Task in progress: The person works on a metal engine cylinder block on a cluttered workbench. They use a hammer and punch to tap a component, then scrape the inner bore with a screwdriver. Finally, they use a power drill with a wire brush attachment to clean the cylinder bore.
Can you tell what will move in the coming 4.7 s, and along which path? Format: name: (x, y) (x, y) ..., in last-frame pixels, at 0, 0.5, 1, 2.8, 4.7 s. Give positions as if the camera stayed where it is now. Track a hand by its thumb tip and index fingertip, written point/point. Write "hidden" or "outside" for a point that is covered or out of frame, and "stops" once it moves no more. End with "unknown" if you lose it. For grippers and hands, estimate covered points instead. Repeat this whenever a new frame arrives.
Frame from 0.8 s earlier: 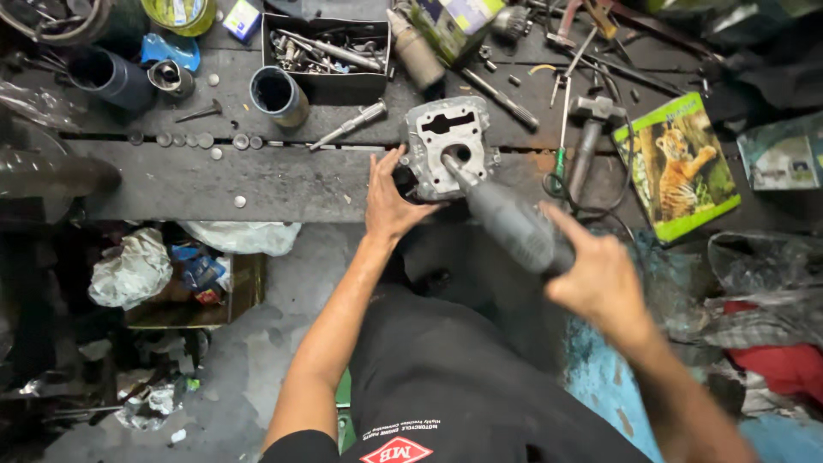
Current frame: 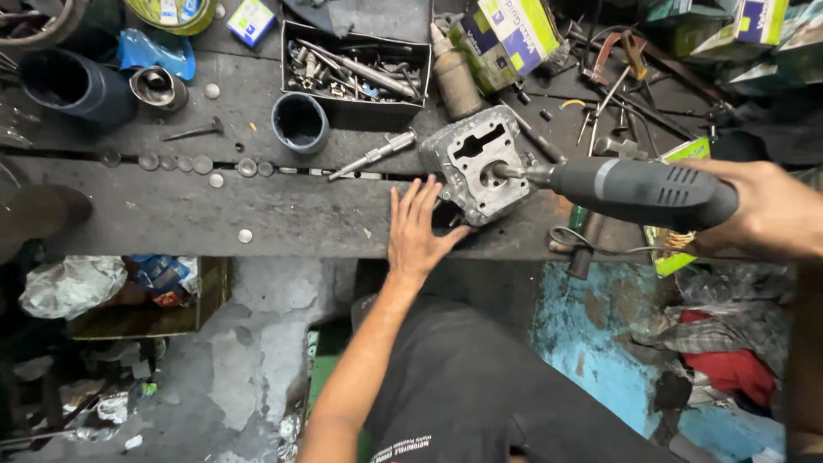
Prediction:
dark grey power drill: (637, 192) (612, 100) (560, 138) hidden (482, 149)
silver metal engine cylinder head: (481, 165) (480, 165) (487, 179) (490, 183) (486, 175)
right hand: (688, 251)/(667, 176) (672, 137)/(623, 95) (633, 159)/(617, 127) unknown

